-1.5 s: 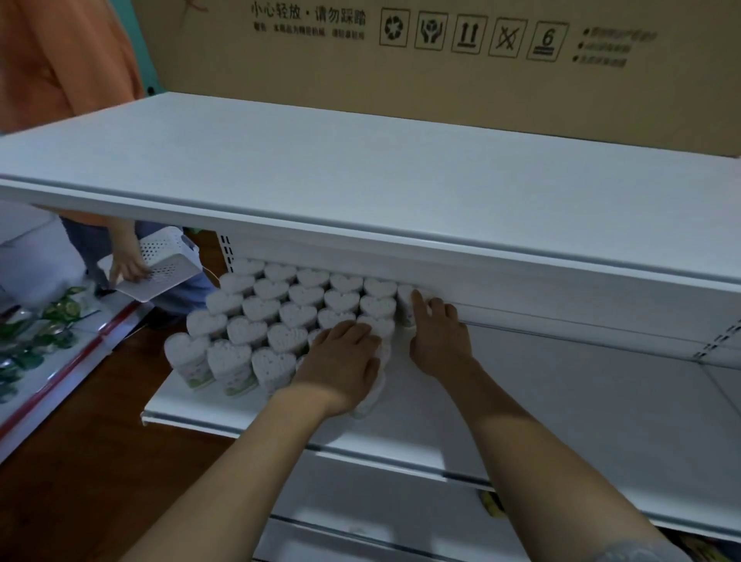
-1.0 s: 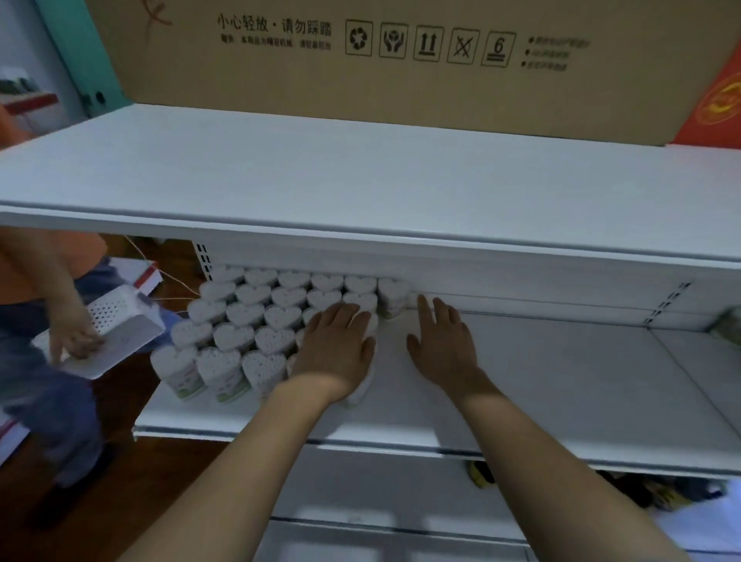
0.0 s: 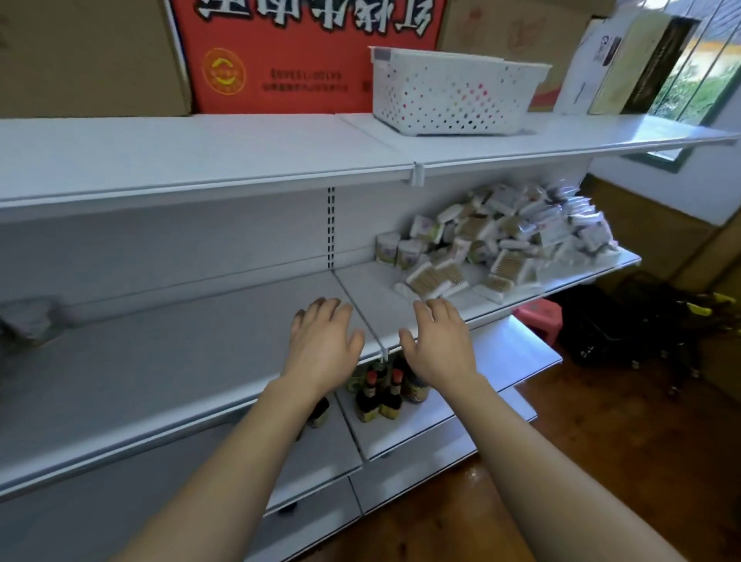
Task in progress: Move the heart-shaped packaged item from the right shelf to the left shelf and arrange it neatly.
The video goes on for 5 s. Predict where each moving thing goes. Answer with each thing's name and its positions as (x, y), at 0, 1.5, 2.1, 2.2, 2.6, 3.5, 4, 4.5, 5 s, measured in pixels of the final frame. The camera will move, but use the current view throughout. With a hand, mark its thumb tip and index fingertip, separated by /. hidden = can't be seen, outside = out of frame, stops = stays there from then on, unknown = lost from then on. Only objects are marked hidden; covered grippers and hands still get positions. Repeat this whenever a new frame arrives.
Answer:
heart-shaped cotton swab tub: (388, 247) (428, 222) (396, 250) (393, 256) (384, 263) (174, 357) outside outside outside
heart-shaped cotton swab tub: (410, 254) (437, 229) (412, 250) (408, 250) (407, 238) (218, 338) (60, 353) (22, 346) (19, 340)
left hand: (357, 327)/(347, 300) (419, 224)/(420, 229) (396, 244)/(374, 243) (393, 250)/(372, 248) (384, 254)/(355, 257) (169, 349)/(148, 328) outside outside outside
right hand: (405, 332)/(421, 308) (445, 239)/(441, 228) (413, 255)/(409, 240) (412, 260)/(407, 249) (406, 250)/(406, 238) (225, 317)/(216, 309) (65, 352)/(67, 341) (66, 373)/(32, 345) (40, 368)/(21, 326)

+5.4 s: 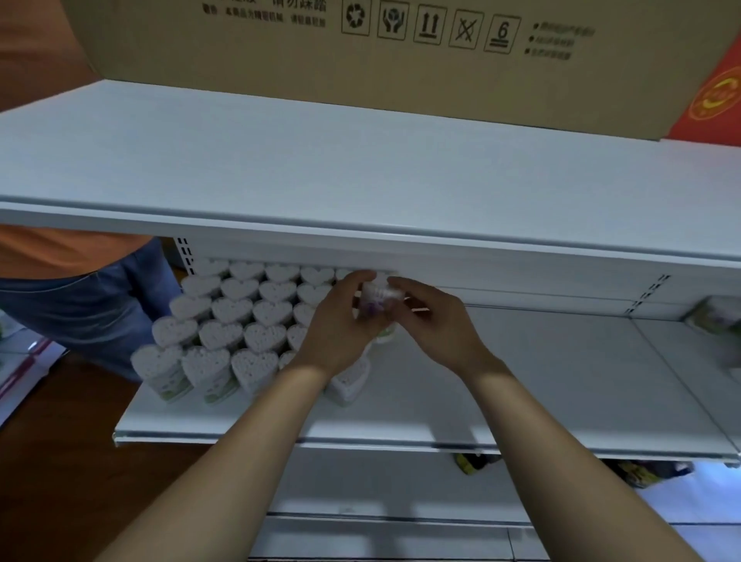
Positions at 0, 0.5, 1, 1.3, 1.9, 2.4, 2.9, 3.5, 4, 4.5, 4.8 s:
heart-shaped cotton swab tub: (377, 302) (393, 330) (384, 326) stops
heart-shaped cotton swab tub: (714, 312) (714, 312) (714, 312) (714, 312) (714, 312) (714, 312) (714, 312) (721, 312) (723, 315) (712, 319) (705, 327)
heart-shaped cotton swab tub: outside outside outside outside outside outside outside outside outside (722, 313) (725, 310)
left hand: (392, 304)/(374, 272) (361, 333)/(354, 321) (360, 333)/(355, 317) (358, 331)/(350, 321) (547, 351)/(530, 310) outside/(740, 352) outside outside/(719, 306) outside/(721, 305) outside/(717, 306) outside/(704, 307)
right hand: (392, 301)/(390, 279) (394, 340)/(399, 320) (388, 343)/(392, 319) (394, 342)/(403, 309) (572, 384)/(579, 355) outside outside outside outside outside outside

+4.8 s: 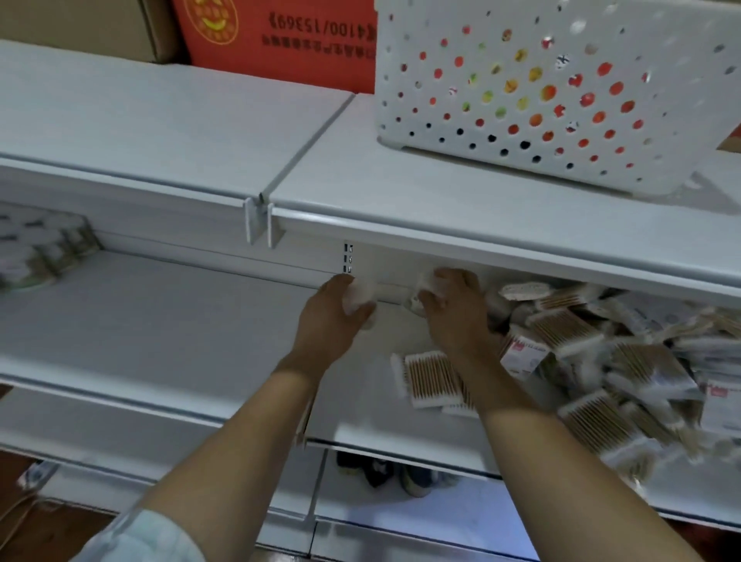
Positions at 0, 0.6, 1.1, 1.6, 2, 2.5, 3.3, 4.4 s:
heart-shaped cotton swab tub: (360, 301) (179, 338) outside outside outside outside outside outside
heart-shaped cotton swab tub: (426, 293) (228, 345) (45, 325) outside outside outside hidden outside
left hand: (372, 303)/(350, 278) (167, 309)/(179, 297) outside outside outside outside outside outside
right hand: (424, 294)/(435, 274) (222, 334)/(218, 307) (29, 332)/(40, 296) outside outside/(5, 280) outside/(11, 254) outside outside

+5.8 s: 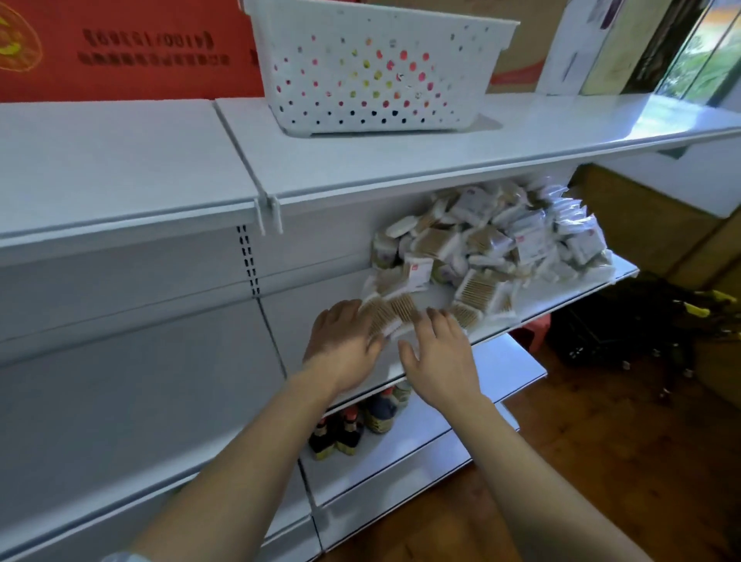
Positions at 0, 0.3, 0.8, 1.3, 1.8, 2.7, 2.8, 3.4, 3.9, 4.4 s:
heart-shaped cotton swab tub: hidden hidden hidden (377, 285) (354, 267) (346, 280) (339, 281) (320, 296) (159, 400) outside
heart-shaped cotton swab tub: hidden hidden hidden hidden hidden (372, 278) (375, 272) (358, 287) (213, 365) outside
flat bag of cotton swabs: (380, 315) (363, 317) (338, 320) (335, 327) (333, 333) stops
flat bag of cotton swabs: (404, 308) (404, 308) (391, 303) (367, 323) stops
left hand: (380, 335)/(369, 313) (388, 323)/(383, 301) (397, 321)/(375, 309) (342, 314)/(337, 299) (360, 262)/(341, 260) (350, 276)/(338, 268) (344, 278)/(334, 271) (321, 291)/(295, 263) (169, 393)/(109, 369) outside
right hand: (405, 340)/(418, 315) (404, 326)/(398, 308) (418, 307)/(398, 288) (387, 314)/(380, 304) (374, 278)/(370, 264) (381, 293)/(382, 271) (378, 285)/(380, 265) (363, 274)/(355, 257) (209, 367)/(196, 337) outside

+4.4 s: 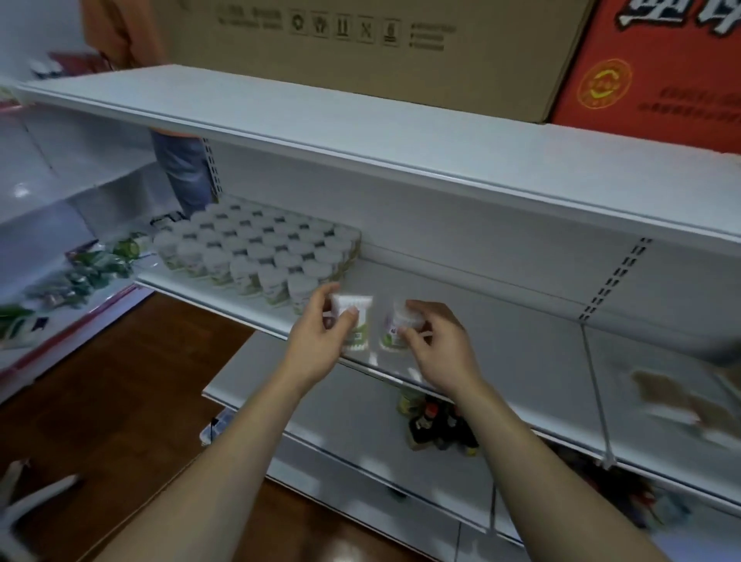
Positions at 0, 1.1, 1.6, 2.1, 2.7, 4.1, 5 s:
heart-shaped cotton swab tub: (351, 321) (327, 243) (345, 240) (365, 261) (362, 262) hidden hidden
heart-shaped cotton swab tub: (402, 326) (370, 253) (372, 248) stops
left hand: (350, 306)/(340, 283) (325, 232)/(321, 217) (348, 239)/(343, 220) (321, 249)/(327, 254) (323, 261)/(332, 252) outside outside
right hand: (403, 327)/(406, 304) (376, 272)/(379, 239) (363, 237)/(367, 225) (362, 263)/(375, 257) (370, 276)/(372, 259) outside outside

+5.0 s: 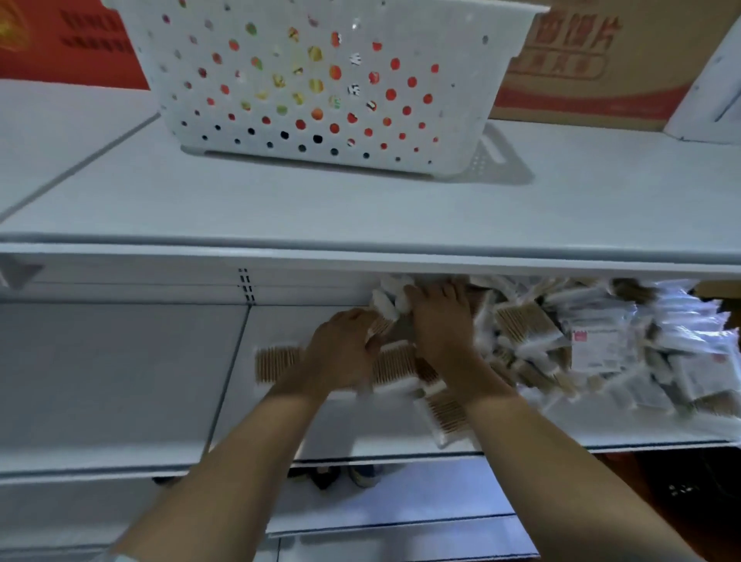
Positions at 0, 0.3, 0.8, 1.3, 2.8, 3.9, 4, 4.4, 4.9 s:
heart-shaped cotton swab tub: (384, 301) (379, 305) (328, 308) (317, 316) outside outside outside outside outside
heart-shaped cotton swab tub: (416, 293) (429, 284) (393, 295) (388, 298) outside outside outside outside hidden
left hand: (378, 334)/(375, 308) (383, 309)/(367, 285) (322, 299)/(309, 283) (311, 308)/(300, 285) outside outside outside outside outside
right hand: (414, 324)/(416, 301) (422, 291)/(427, 269) (401, 305)/(403, 281) (396, 305)/(397, 283) outside outside outside outside outside

